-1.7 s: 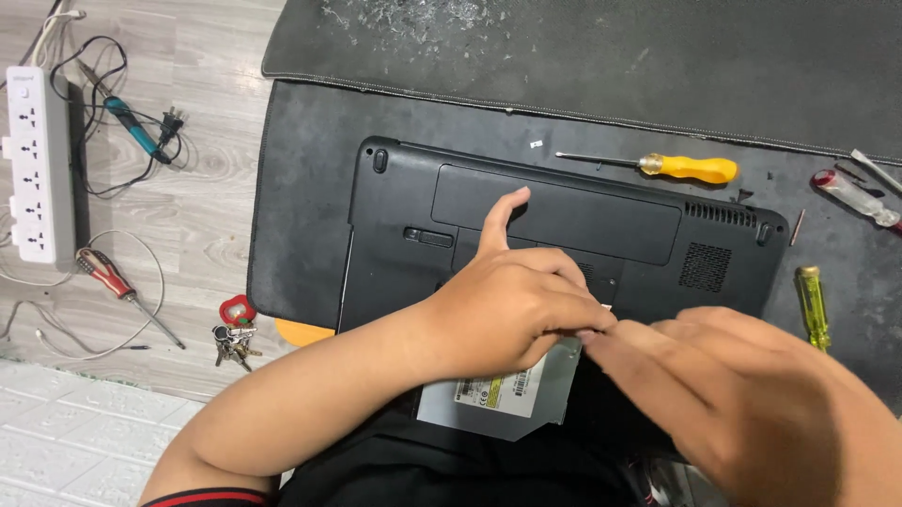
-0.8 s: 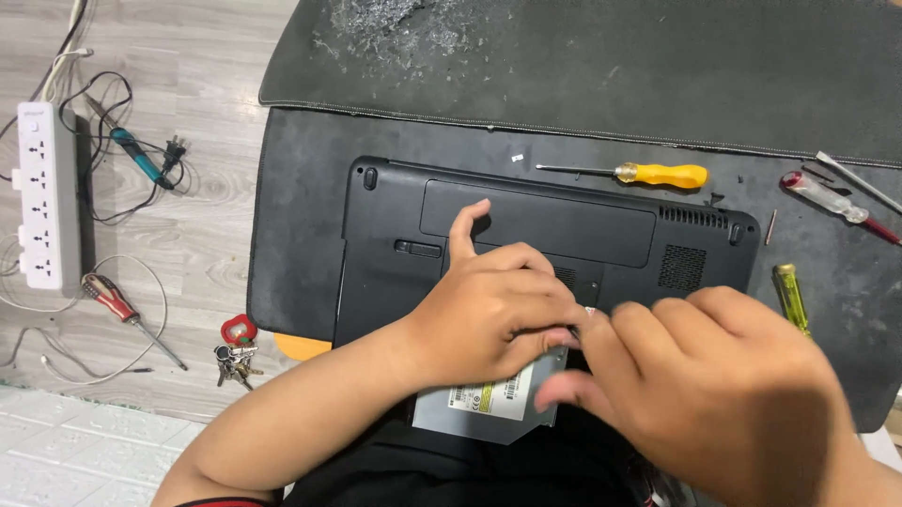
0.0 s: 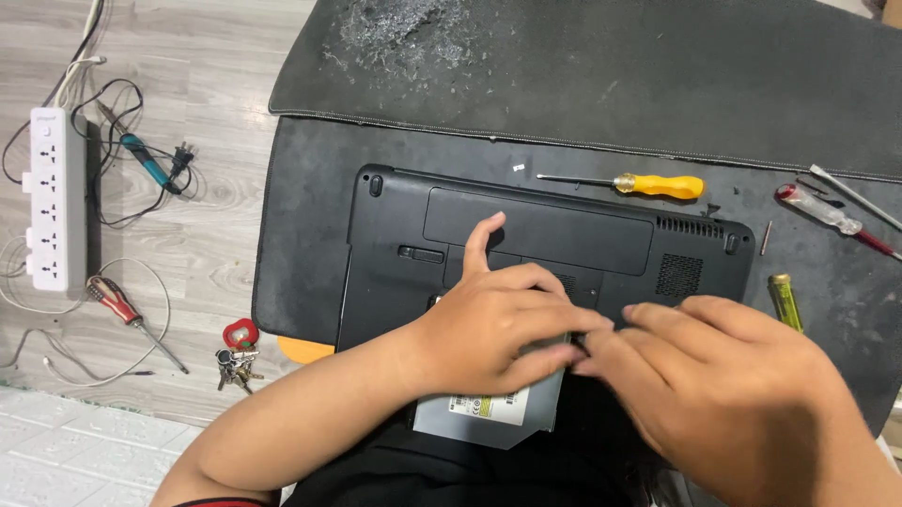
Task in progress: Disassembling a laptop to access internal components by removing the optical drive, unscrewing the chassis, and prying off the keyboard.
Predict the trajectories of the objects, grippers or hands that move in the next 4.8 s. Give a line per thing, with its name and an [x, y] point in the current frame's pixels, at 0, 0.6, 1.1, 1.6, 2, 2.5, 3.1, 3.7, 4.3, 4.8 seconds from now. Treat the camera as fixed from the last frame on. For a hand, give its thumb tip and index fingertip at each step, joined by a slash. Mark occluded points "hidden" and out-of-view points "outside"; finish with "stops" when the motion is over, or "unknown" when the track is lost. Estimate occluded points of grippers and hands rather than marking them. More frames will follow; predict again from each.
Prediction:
silver optical drive: [492, 380] [489, 383] [490, 383] [492, 381] [488, 383] [487, 387] [485, 390] [487, 391] [486, 392] [479, 393]
black precision screwdriver with blue cap: [583, 342] [577, 337] [584, 341] [580, 336] [584, 344] [590, 355] [615, 358] [630, 359] [616, 358] [573, 367]
left hand: [566, 352]/[596, 326] [572, 365]/[583, 323] [549, 361]/[595, 285] [574, 367]/[603, 276] [555, 345]/[577, 325] [504, 304]/[583, 283] [520, 319]/[569, 309] [526, 336]/[584, 312] [536, 350]/[576, 334] [566, 393]/[558, 361]
right hand: [605, 356]/[608, 332] [555, 341]/[619, 356] [592, 378]/[546, 344] [558, 344]/[618, 358] [568, 353]/[589, 348] [559, 364]/[587, 351] [576, 375]/[585, 344] [590, 372]/[604, 346] [579, 373]/[584, 358] [561, 374]/[601, 391]

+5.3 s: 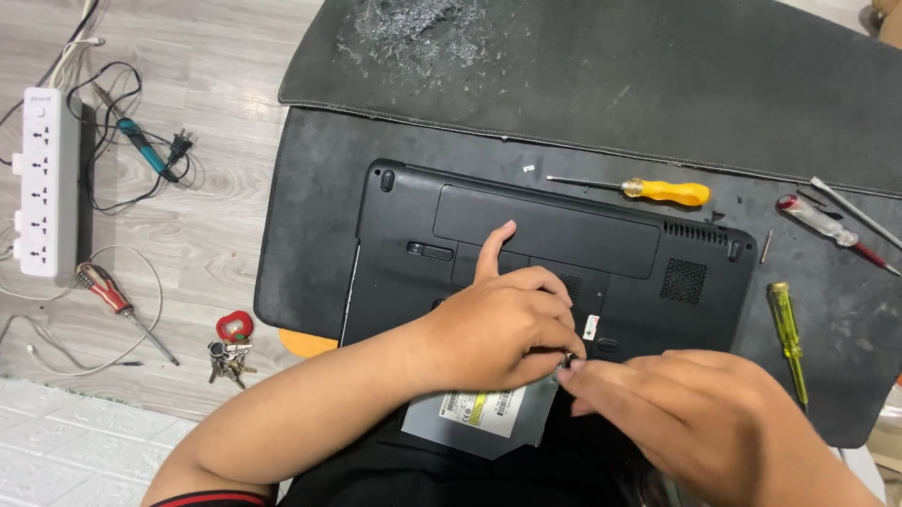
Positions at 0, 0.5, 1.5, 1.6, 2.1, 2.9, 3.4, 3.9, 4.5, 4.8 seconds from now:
silver optical drive: [483, 390] [482, 390] [476, 398] [477, 398] [477, 398] [450, 399] [450, 393] [461, 364] [414, 325] [438, 325]
black precision screwdriver with blue cap: [571, 362] [587, 359] [614, 354] [623, 354] [645, 345] [673, 358] [596, 357] [616, 365] [545, 426] [589, 378]
left hand: [557, 360]/[567, 362] [564, 357]/[573, 354] [506, 413]/[543, 359] [506, 414]/[543, 358] [439, 453]/[517, 370] [383, 462]/[448, 354] [378, 466]/[422, 371] [403, 403]/[414, 380] [314, 334]/[373, 273] [332, 316]/[396, 287]
right hand: [604, 421]/[568, 379] [626, 415]/[591, 356] [623, 346]/[630, 331] [636, 344]/[646, 329] [678, 328]/[676, 315] [712, 322]/[693, 308] [548, 368]/[527, 332] [556, 350]/[556, 324] [515, 381]/[506, 358] [516, 322]/[521, 306]

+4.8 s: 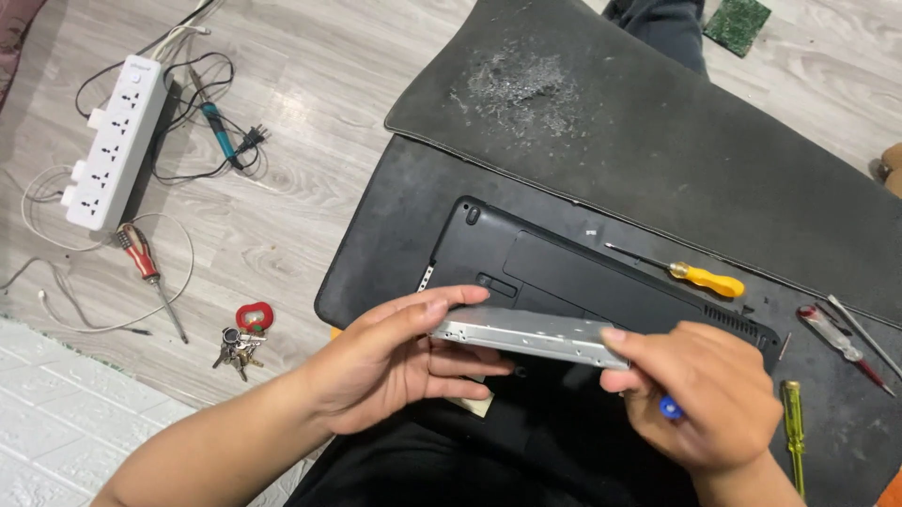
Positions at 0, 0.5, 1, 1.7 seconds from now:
silver optical drive: [528, 335] [496, 305] [450, 255] [224, 324]
black precision screwdriver with blue cap: [668, 406] [670, 357] [667, 346] [665, 378]
left hand: [435, 306]/[486, 295] [404, 309]/[456, 287] [353, 277]/[419, 248] [250, 234]/[279, 270]
right hand: [601, 347]/[613, 332] [606, 326]/[606, 287] [616, 338]/[610, 318] [625, 370]/[621, 348]

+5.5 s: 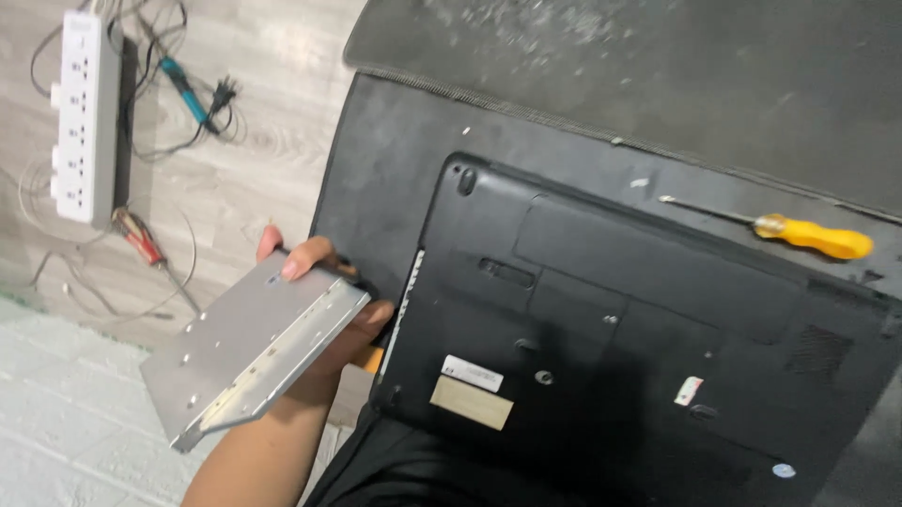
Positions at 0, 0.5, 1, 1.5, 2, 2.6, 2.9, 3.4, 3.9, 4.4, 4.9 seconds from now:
silver optical drive: [254, 349] [258, 348] [252, 344] [308, 347] [312, 323] [522, 341] [545, 339] [537, 335] [623, 354] [567, 349] [567, 351]
black precision screwdriver with blue cap: hidden hidden [684, 308] hidden hidden [710, 411] [718, 416] [731, 422] [743, 428] [697, 416] [696, 404]
left hand: [259, 228]/[283, 268] [269, 223]/[276, 271] [257, 222]/[288, 274] [297, 247]/[334, 305] [308, 411]/[338, 402] [476, 307]/[452, 350] [499, 311]/[434, 325] [490, 308]/[430, 298] [594, 421]/[677, 361] [592, 409]/[619, 314] [590, 405]/[620, 316]

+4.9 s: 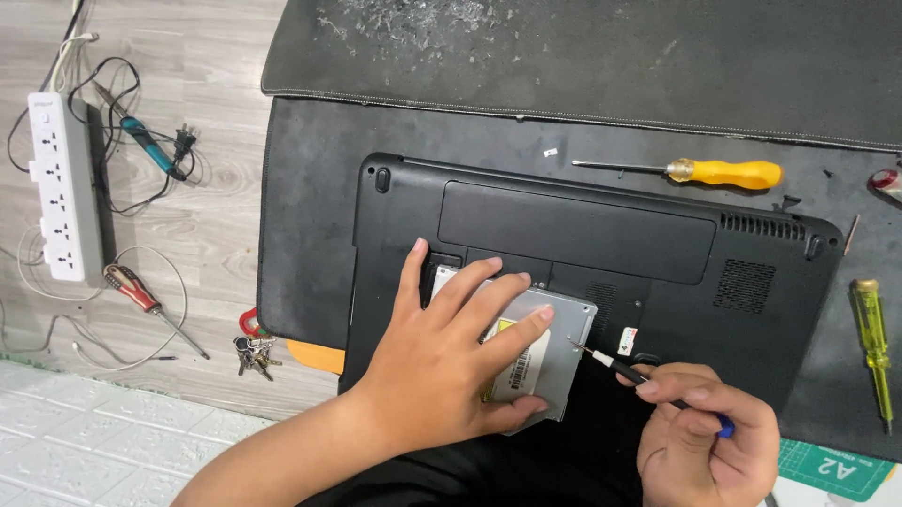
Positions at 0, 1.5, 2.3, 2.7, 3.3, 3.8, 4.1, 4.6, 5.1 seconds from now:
silver optical drive: [507, 352] [508, 350] [509, 352] [511, 354] [512, 356] [498, 386] [504, 387] [500, 378] [503, 373]
black precision screwdriver with blue cap: [651, 384] [676, 362] [652, 367] hidden hidden hidden [618, 352] [604, 381] [620, 334]
left hand: [541, 401]/[548, 312] [539, 403]/[549, 316] [542, 409]/[553, 314] [540, 410]/[553, 315] [541, 409]/[553, 318] [582, 319]/[580, 326] [576, 331]/[613, 313] [553, 309]/[582, 326] [577, 306]/[580, 311]
right hand: [708, 414]/[701, 397] [724, 392]/[734, 369] [655, 387]/[637, 360] [588, 308]/[669, 361] [613, 301]/[695, 382] [578, 387]/[580, 323] [637, 364]/[599, 347] [623, 359]/[589, 365] [613, 345]/[602, 342]

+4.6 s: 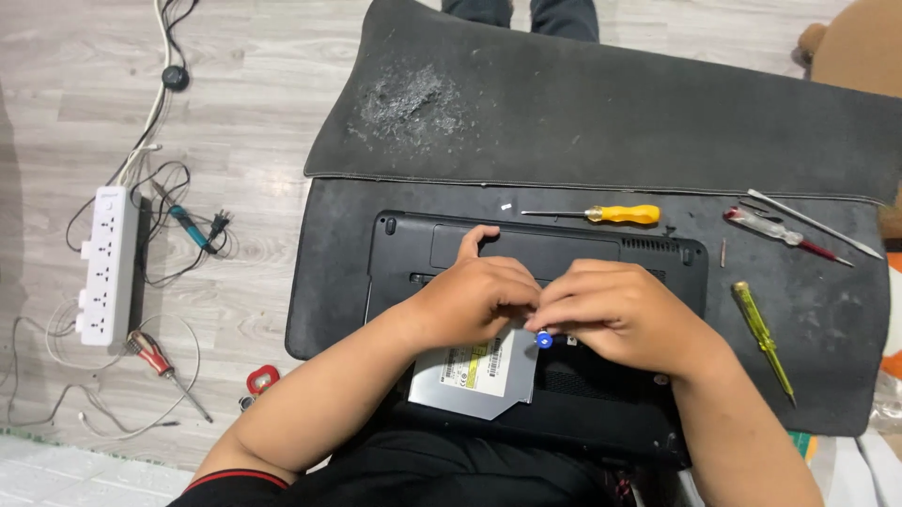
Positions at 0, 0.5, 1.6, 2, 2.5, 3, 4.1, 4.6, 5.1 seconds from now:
black precision screwdriver with blue cap: [543, 338] [548, 300] [555, 300] [547, 296] [558, 288] [555, 293] [542, 296] [553, 288] [555, 296]
left hand: [512, 307]/[532, 315] [529, 304]/[531, 306] [536, 300]/[544, 297] [534, 300]/[538, 301] [536, 293]/[542, 288] [538, 297]/[533, 300] [534, 303]/[536, 299] [534, 298]/[540, 295] [532, 303]/[531, 300]
right hand: [555, 325]/[531, 324] [544, 308]/[537, 307] [553, 298]/[549, 297] [550, 298]/[543, 298] [542, 299]/[535, 295] [541, 327]/[531, 292] [539, 303]/[532, 300] [542, 300]/[537, 297] [541, 311]/[540, 304]

